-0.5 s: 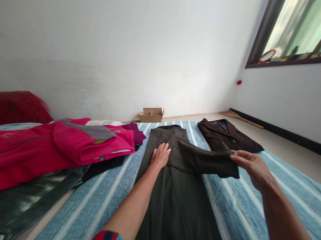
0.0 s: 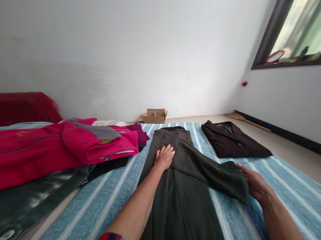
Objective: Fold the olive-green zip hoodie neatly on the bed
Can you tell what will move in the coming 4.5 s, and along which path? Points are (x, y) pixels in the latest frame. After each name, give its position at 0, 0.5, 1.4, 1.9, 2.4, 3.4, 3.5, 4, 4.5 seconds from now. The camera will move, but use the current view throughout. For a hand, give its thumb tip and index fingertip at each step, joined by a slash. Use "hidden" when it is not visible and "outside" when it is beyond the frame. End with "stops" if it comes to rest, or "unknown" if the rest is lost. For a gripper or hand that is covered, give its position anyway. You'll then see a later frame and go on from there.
olive-green zip hoodie: (177, 175) (177, 174) (178, 174) (176, 174) (175, 174) (172, 174) (171, 174) (175, 177) (180, 183)
left hand: (173, 153)/(173, 148) (173, 153)/(173, 148) (173, 152)/(174, 148) (166, 157)/(168, 148) (169, 148)/(168, 146) (164, 152)/(163, 144) (163, 152)/(162, 144) (163, 152)/(163, 144) (165, 146)/(165, 144)
right hand: (233, 166)/(232, 168) (220, 170)/(214, 163) (212, 159)/(212, 161) (164, 200)/(173, 212) (154, 205)/(163, 218) (137, 202)/(139, 211) (137, 203)/(139, 212) (134, 237)/(138, 226) (160, 225)/(169, 215)

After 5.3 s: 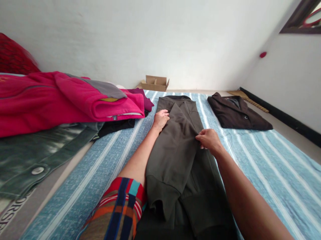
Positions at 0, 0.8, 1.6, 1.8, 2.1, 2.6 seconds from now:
olive-green zip hoodie: (180, 148) (178, 149) (176, 151) (177, 153) (176, 156) (178, 160)
left hand: (169, 119)/(169, 111) (170, 120)/(169, 113) (164, 136)/(159, 128) (161, 145)/(157, 133) (155, 155)/(155, 142) (154, 171)/(150, 151)
right hand: (198, 139)/(197, 141) (182, 145)/(185, 137) (176, 151)/(181, 139) (168, 164)/(172, 147) (163, 177)/(167, 155) (151, 213)/(158, 173)

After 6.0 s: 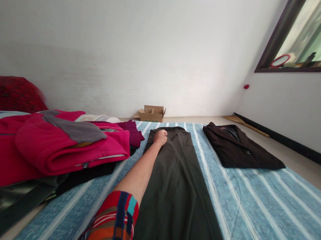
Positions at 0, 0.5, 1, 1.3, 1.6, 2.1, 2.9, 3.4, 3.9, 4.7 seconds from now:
olive-green zip hoodie: (173, 180) (174, 178) (174, 194) (176, 215) outside outside outside outside outside outside
left hand: (169, 135)/(167, 133) (174, 139)/(173, 137) (183, 157)/(181, 150) (184, 196)/(181, 177) (177, 217)/(175, 192) outside unknown

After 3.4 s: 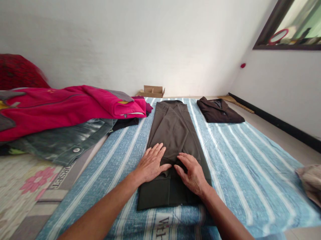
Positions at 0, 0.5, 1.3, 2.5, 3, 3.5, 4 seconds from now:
left hand: (169, 165)/(166, 148) (161, 157)/(162, 145) (163, 182)/(168, 174) (163, 176)/(167, 174) (163, 175)/(167, 175) (161, 177)/(167, 175) (160, 177)/(168, 173)
right hand: (177, 167)/(176, 158) (194, 187)/(187, 183) (193, 188)/(186, 185) (192, 187)/(184, 184) stops

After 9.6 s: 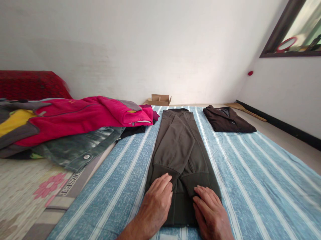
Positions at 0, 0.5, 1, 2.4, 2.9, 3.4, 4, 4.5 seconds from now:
left hand: (168, 191)/(175, 188) (168, 191)/(175, 187) (168, 191)/(175, 187) (168, 192)/(176, 188) (168, 191)/(175, 187) (167, 194)/(175, 186) (172, 228)/(181, 196) (172, 229)/(181, 196)
right hand: (200, 205)/(192, 201) (200, 206)/(192, 201) (200, 206)/(192, 201) (199, 205)/(192, 200) (199, 205)/(191, 200) (199, 205)/(192, 200) (200, 206)/(192, 200) (192, 215)/(190, 199)

